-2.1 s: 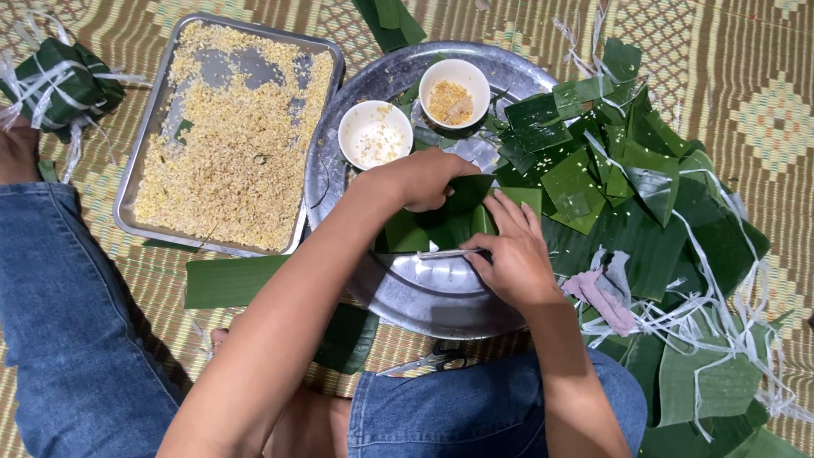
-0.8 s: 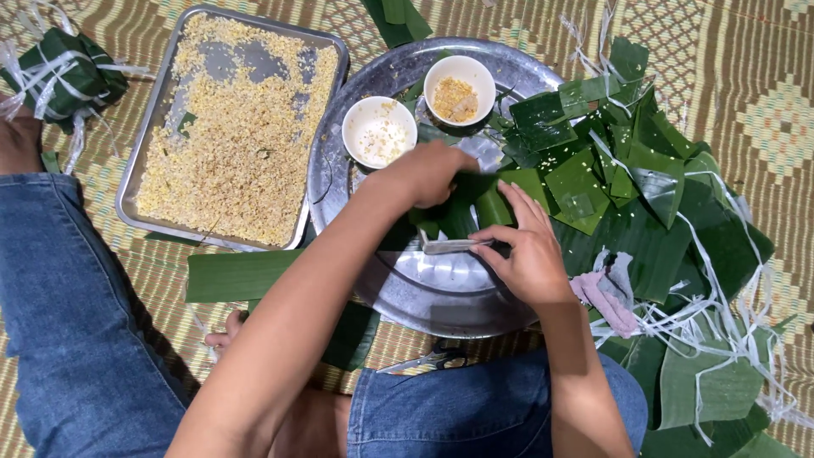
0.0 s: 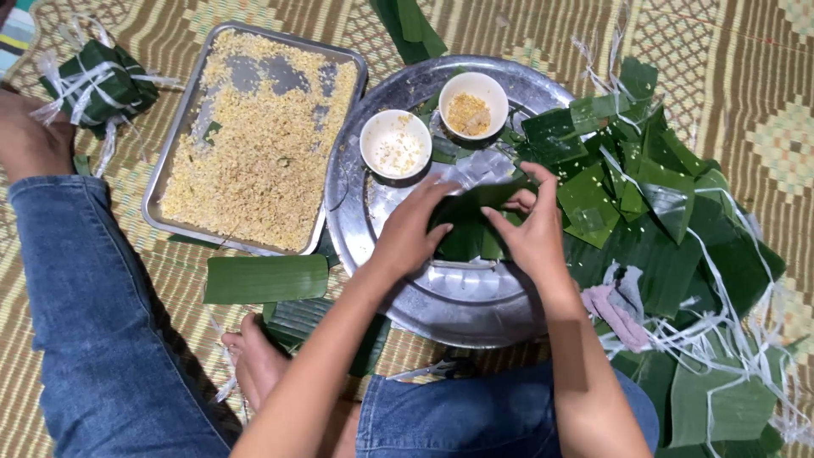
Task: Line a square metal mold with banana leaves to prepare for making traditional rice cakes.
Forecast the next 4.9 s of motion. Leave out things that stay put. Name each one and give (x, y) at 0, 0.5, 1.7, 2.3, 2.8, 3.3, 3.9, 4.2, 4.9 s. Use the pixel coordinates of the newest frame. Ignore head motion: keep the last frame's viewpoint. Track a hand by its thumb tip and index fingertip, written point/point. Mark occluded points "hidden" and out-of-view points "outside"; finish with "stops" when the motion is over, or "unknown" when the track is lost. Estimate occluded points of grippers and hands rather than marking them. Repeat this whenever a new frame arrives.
folded banana leaf strip: (412, 224) (414, 214) (432, 217) (432, 217) (432, 217) (432, 217) (432, 217) (429, 209) (408, 224)
folded banana leaf strip: (509, 232) (509, 232) (516, 241) (478, 229) (486, 231) (502, 237) (518, 241) (516, 244) (513, 239)
ribbed banana leaf strip: (473, 214) (503, 181) (378, 310) stops
left hand: (448, 229)/(460, 182) (417, 230)/(392, 192) (517, 285)/(497, 204) (458, 223)/(451, 196) (473, 229)/(455, 200) (475, 232)/(462, 217) (504, 278)/(511, 245) (453, 241)/(453, 203) (396, 228)/(384, 226)
right hand: (487, 216)/(527, 166) (514, 194)/(510, 193) (522, 229)/(523, 198) (498, 247)/(512, 229) (521, 233)/(535, 225) (537, 239)/(526, 232) (522, 230)/(535, 253) (530, 249)/(543, 226) (525, 241)/(537, 220)

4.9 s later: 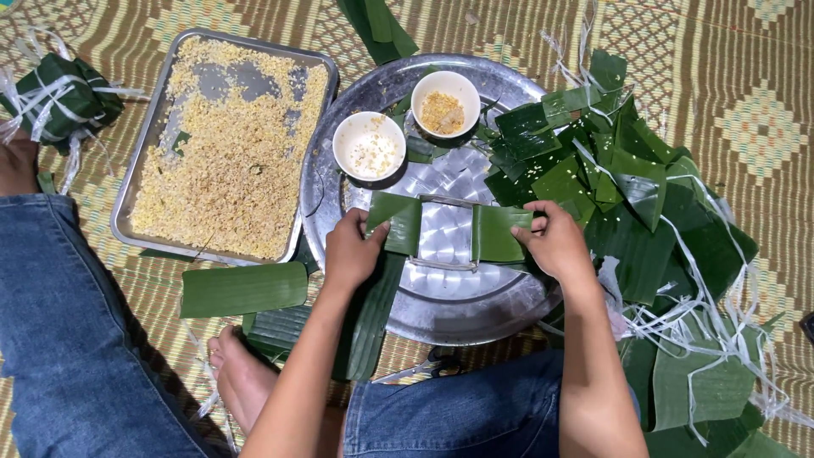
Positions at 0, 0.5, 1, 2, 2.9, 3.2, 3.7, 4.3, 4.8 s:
folded banana leaf strip: (502, 234) (498, 229) (483, 226) (484, 222) (493, 224) (491, 222) (489, 213) (488, 211) (495, 206)
ribbed banana leaf strip: (370, 318) (370, 318) (370, 318) (351, 324) (417, 189) (430, 193) (437, 199) (441, 213) (440, 225)
left hand: (386, 228)/(374, 227) (388, 229)/(371, 236) (384, 234)/(391, 217) (381, 288)/(383, 231) (420, 149)/(427, 136) (414, 161)/(426, 145) (420, 180)/(453, 157) (432, 189)/(462, 163) (439, 200)/(442, 168)
right hand: (515, 236)/(525, 214) (514, 228)/(517, 199) (480, 238)/(492, 212) (478, 228)/(490, 218) (489, 259)/(485, 237) (475, 271)/(468, 254) (480, 254)/(475, 251) (483, 253)/(476, 249) (478, 257)/(475, 242)

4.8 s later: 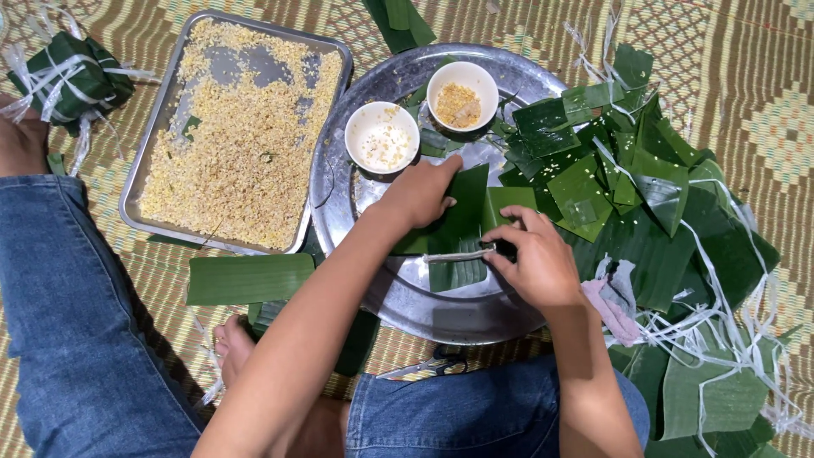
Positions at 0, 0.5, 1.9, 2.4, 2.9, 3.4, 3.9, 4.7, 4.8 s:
square metal mold: (455, 230) (457, 227) (454, 217) stops
ribbed banana leaf strip: (458, 229) (460, 237) (474, 264) (467, 258) (461, 259) (461, 255) (457, 260) (463, 271) (463, 270)
left hand: (450, 199)/(455, 166) (447, 219)/(474, 182) (442, 256)/(458, 253) (426, 258)/(455, 241) (429, 253)/(454, 239) (432, 244)/(449, 238) (432, 242)/(445, 237) (444, 260)/(452, 258) (444, 259)/(452, 259)
right hand: (490, 260)/(487, 244) (479, 255)/(478, 246) (516, 246)/(518, 229) (476, 277)/(487, 273) (465, 283)/(476, 275) (466, 283)/(480, 272) (468, 272)/(476, 272) (499, 257)/(505, 247) (483, 259)/(503, 244)

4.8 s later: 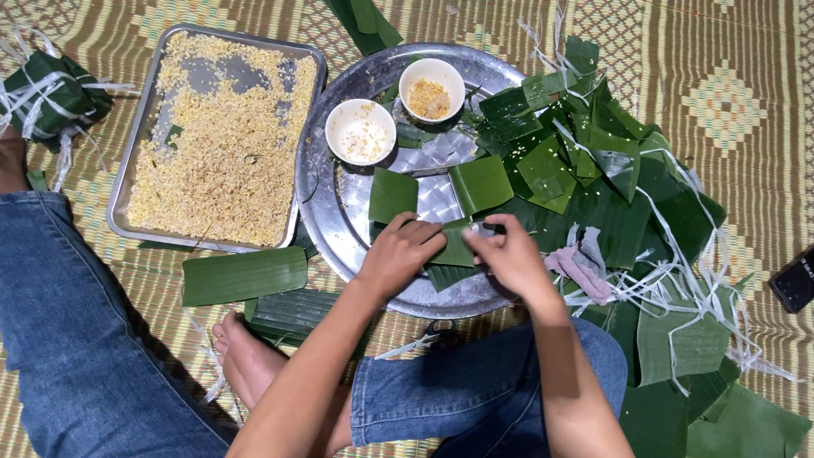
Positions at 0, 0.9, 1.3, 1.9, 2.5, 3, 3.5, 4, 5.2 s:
folded banana leaf strip: (392, 196) (392, 196) (392, 196) (392, 196) (389, 214) (389, 211) (384, 208) (393, 207) (399, 210)
folded banana leaf strip: (481, 183) (481, 183) (481, 183) (481, 183) (465, 192) (499, 183) (481, 191) (485, 191) (490, 190)
left hand: (435, 239)/(443, 238) (428, 233)/(441, 231) (429, 234)/(442, 230) (434, 251)/(441, 226) (433, 254)/(446, 235) (441, 256)/(447, 232) (432, 242)/(417, 206) (419, 236)/(398, 210) (423, 254)/(401, 215)
right hand: (472, 237)/(489, 224) (474, 240)/(493, 221) (473, 260)/(488, 242) (465, 261)/(487, 243) (458, 207)/(474, 166) (462, 201)/(470, 183) (467, 227)/(473, 201) (473, 223)/(480, 202) (468, 208)/(482, 199)

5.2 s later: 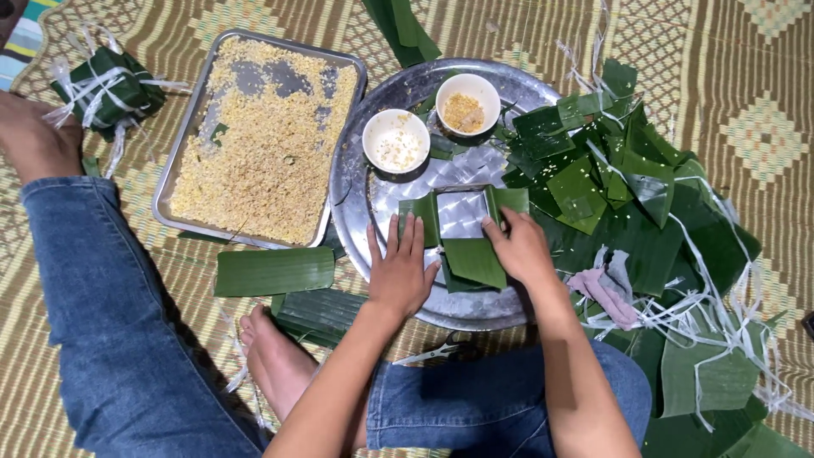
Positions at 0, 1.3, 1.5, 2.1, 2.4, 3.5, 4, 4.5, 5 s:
ribbed banana leaf strip: (474, 263) (475, 267) (472, 262) (473, 259) (472, 258) (482, 276) (477, 277) (476, 271) (496, 265)
dark banana leaf strip: (324, 314) (324, 314) (324, 314) (324, 314) (336, 325) (441, 243) (451, 233) (434, 228) (482, 222)
left hand: (437, 263)/(418, 223) (284, 257)/(281, 232) (259, 278)/(223, 245) (252, 275)/(231, 257) (319, 310)/(297, 273) (442, 258)/(461, 246) (443, 262)/(448, 258) (404, 255)/(403, 232) (466, 259)/(479, 253)
right hand: (485, 221)/(499, 213) (480, 260)/(478, 251) (480, 261)/(481, 248) (484, 260)/(486, 241) (484, 260)/(485, 240) (487, 262)/(492, 251) (484, 265)/(489, 248) (488, 259)/(491, 243) (499, 265)/(502, 247)

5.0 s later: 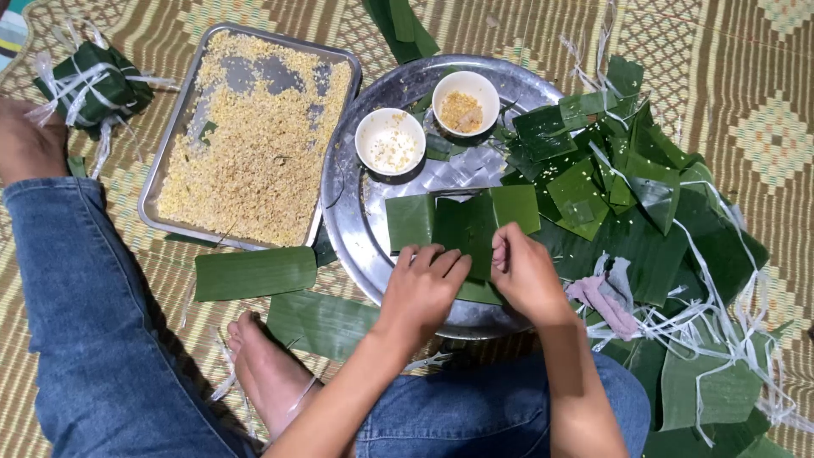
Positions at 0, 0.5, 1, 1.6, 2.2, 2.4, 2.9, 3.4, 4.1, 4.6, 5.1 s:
folded banana leaf strip: (515, 207) (500, 199) (491, 197) (498, 200) (497, 202) (497, 201) (498, 207) stops
dark banana leaf strip: (464, 233) (463, 226) (460, 222) (459, 215) (458, 209) (457, 205) (454, 184) (457, 184) (469, 189) (466, 180) (458, 182)
left hand: (457, 265)/(471, 259) (469, 262)/(477, 253) (469, 260)/(476, 246) (466, 246)/(471, 233) (470, 241)/(474, 226) (470, 234)/(475, 220) (460, 219)/(465, 202) (466, 220)/(470, 207) (452, 177)/(466, 175) (454, 162)/(453, 155) (462, 199)/(456, 200)
right hand: (493, 270)/(495, 252) (490, 202)/(488, 182) (481, 197)/(482, 188) (488, 197)/(484, 190) (490, 201)/(487, 194) (489, 202)/(487, 195) (487, 204)/(485, 198) (488, 205)/(483, 200) (489, 210)/(484, 200) (486, 221)/(498, 168) (485, 223)/(491, 204)

